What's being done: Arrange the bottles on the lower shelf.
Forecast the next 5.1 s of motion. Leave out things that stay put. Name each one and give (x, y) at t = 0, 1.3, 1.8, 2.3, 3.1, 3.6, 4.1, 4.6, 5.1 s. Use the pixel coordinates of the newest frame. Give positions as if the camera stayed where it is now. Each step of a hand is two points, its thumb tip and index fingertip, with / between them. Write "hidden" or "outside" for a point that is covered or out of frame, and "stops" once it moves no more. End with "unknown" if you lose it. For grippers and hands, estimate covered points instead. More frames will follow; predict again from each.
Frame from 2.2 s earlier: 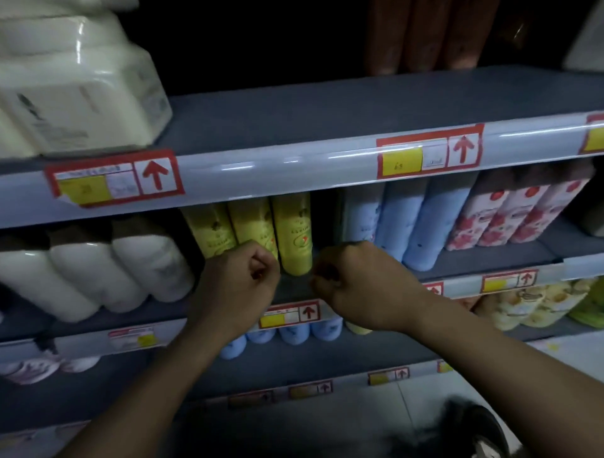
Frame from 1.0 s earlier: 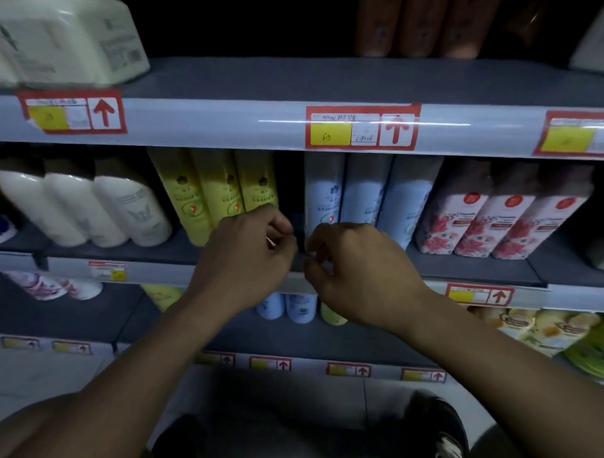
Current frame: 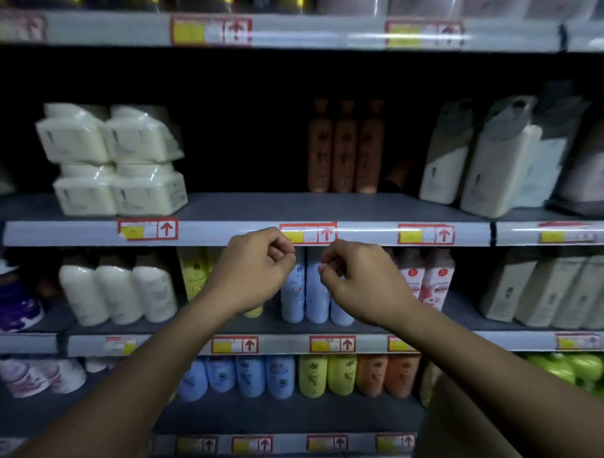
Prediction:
orange shampoo bottle: (320, 151) (320, 151) (314, 155) (281, 161) (244, 164) (257, 159) (264, 156) (263, 156) (263, 144)
orange shampoo bottle: (345, 151) (345, 151) (338, 153) (312, 151) (284, 159) (286, 155) (290, 152) (292, 147) (292, 147)
left hand: (289, 254)/(290, 256) (320, 144)/(321, 140) (321, 144)/(319, 141) (282, 154)/(269, 161) (252, 190)/(234, 163) (261, 186)/(250, 170) (270, 183)/(253, 175) (266, 184)/(248, 172) (313, 186)/(312, 175)
right hand: (323, 266)/(323, 262) (346, 151)/(347, 146) (339, 148)/(338, 156) (301, 145)/(325, 149) (276, 188)/(290, 170) (275, 186)/(297, 172) (282, 184)/(304, 174) (303, 189)/(310, 179) (368, 191)/(373, 189)

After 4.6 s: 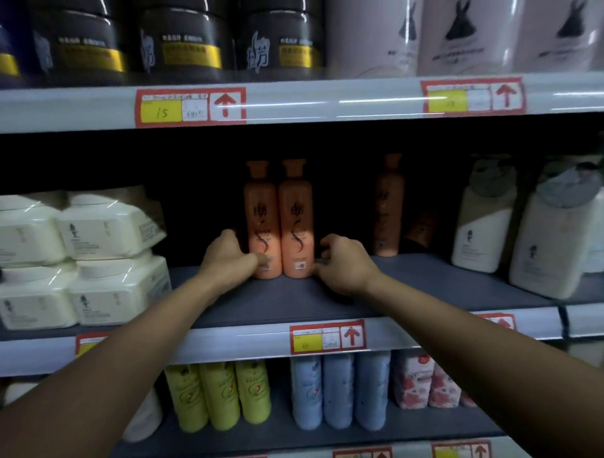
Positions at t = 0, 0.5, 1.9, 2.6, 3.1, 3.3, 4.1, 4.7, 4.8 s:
orange shampoo bottle: (389, 208) (389, 208) (387, 206) (381, 233) (290, 248) (263, 249) (262, 236) stops
orange shampoo bottle: (422, 229) (422, 229) (424, 209) (415, 229) (336, 246) (308, 245) (302, 233) stops
left hand: (268, 260)/(246, 244) (330, 275)/(329, 260) (401, 222)/(383, 218) (394, 258)/(369, 227) (307, 274)/(281, 242) (279, 274)/(253, 242) (277, 259)/(252, 233) (281, 257)/(251, 233) (280, 256)/(247, 232)
right hand: (314, 265)/(320, 249) (400, 276)/(404, 269) (410, 238)/(411, 235) (407, 275)/(418, 241) (330, 297)/(340, 258) (301, 294)/(311, 255) (296, 278)/(312, 250) stops

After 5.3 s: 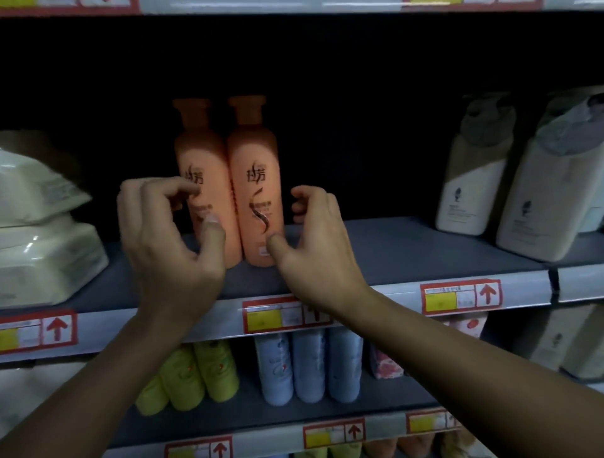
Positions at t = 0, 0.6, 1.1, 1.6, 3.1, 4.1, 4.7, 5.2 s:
cream pump bottle: (474, 172) (474, 172) (474, 172) (472, 169) (369, 179) (363, 173) (357, 171) (357, 171)
cream pump bottle: (551, 184) (551, 184) (551, 184) (544, 183) (422, 179) (417, 171) (418, 160) (418, 160)
left hand: (208, 217)/(187, 195) (387, 221)/(388, 199) (436, 219)/(418, 192) (465, 188)/(449, 196) (375, 193)/(342, 187) (362, 205)/(330, 195) (482, 230)/(483, 212) (486, 194)/(448, 186)
right hand: (272, 234)/(294, 189) (435, 221)/(457, 179) (557, 211)/outside (536, 204)/(594, 174) (417, 201)/(434, 180) (431, 232)/(433, 212) (569, 231)/(569, 210) (562, 221)/outside

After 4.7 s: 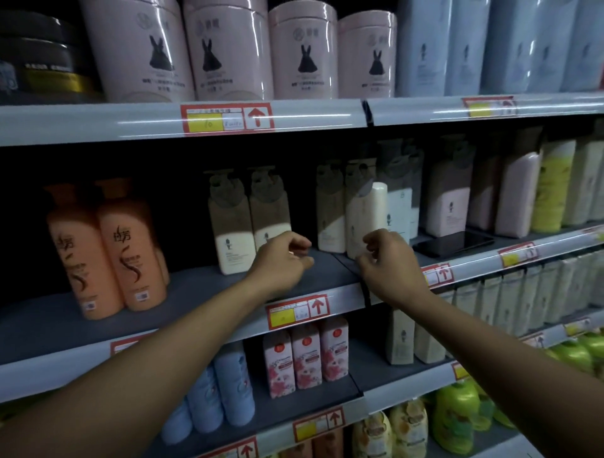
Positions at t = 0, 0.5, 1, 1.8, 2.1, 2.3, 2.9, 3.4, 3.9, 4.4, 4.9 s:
cream pump bottle: (330, 208) (330, 208) (331, 209) (290, 232) (252, 238) (238, 237) (240, 234) (238, 230) (237, 232) (240, 268) (240, 268)
cream pump bottle: (365, 210) (365, 210) (366, 213) (335, 229) (303, 232) (301, 231) (291, 227) stops
left hand: (310, 259)/(309, 246) (331, 230)/(311, 226) (338, 214)/(320, 219) (291, 241)/(268, 229) (251, 250)/(230, 238) (236, 248)/(217, 237) (242, 245)/(220, 234) (237, 247)/(217, 242) (229, 252)/(208, 233) (228, 312)/(218, 301) (281, 384)/(271, 359)
right hand: (362, 254)/(366, 239) (367, 247)/(393, 218) (364, 237)/(388, 219) (337, 256)/(348, 237) (301, 259)/(312, 237) (299, 260)/(308, 236) (290, 255)/(302, 235) (287, 252)/(303, 236) (302, 257)/(310, 234) (312, 311)/(311, 305) (335, 362)/(351, 335)

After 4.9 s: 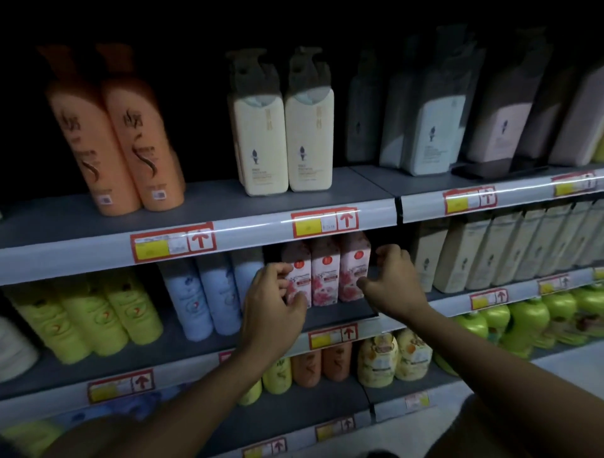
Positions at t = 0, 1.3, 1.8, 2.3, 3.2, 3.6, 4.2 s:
light blue bottle: (247, 274) (247, 274) (247, 274) (247, 274) (244, 286) (249, 285) (250, 283)
left hand: (303, 293)/(293, 269) (316, 280)/(292, 276) (307, 299)/(286, 274) (219, 311)/(216, 309) (212, 259)/(193, 280) (217, 258)/(197, 277) (209, 261)/(188, 283)
right hand: (357, 280)/(375, 256) (341, 285)/(353, 264) (341, 291)/(369, 276) (274, 296)/(278, 286) (240, 255)/(253, 256) (239, 254)/(255, 251) (240, 256)/(257, 260)

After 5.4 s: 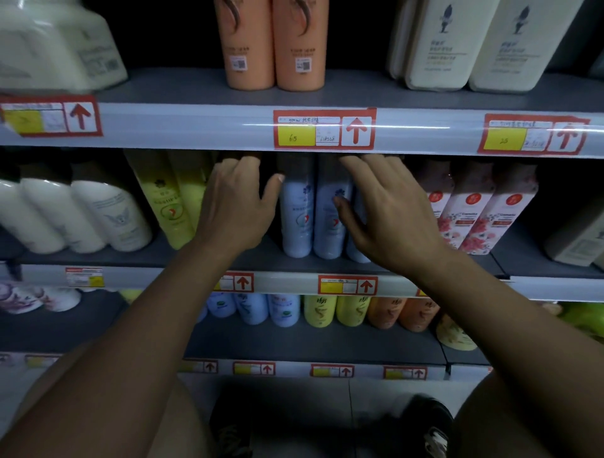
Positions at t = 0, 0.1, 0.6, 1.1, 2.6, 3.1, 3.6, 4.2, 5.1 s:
light blue bottle: (297, 205) (297, 205) (297, 205) (293, 202) (291, 202) (290, 202) (287, 203) (283, 175) (283, 175)
yellow-green bottle: (229, 156) (230, 164) (233, 204) (230, 196) (226, 200) (226, 200) (220, 200) (210, 199) (205, 221)
left hand: (275, 172)/(254, 185) (267, 173)/(252, 183) (234, 181)/(211, 186) (221, 173)/(195, 194) (211, 172)/(187, 191) (230, 170)/(194, 192) (219, 169)/(185, 191) (140, 182)/(130, 165) (145, 169)/(111, 188)
right hand: (344, 194)/(343, 153) (332, 191)/(332, 151) (310, 176)/(331, 180) (307, 174)/(330, 178) (296, 167)/(316, 160) (292, 165)/(315, 157) (292, 170)/(318, 179) (222, 206)/(217, 184) (187, 173)/(206, 186)

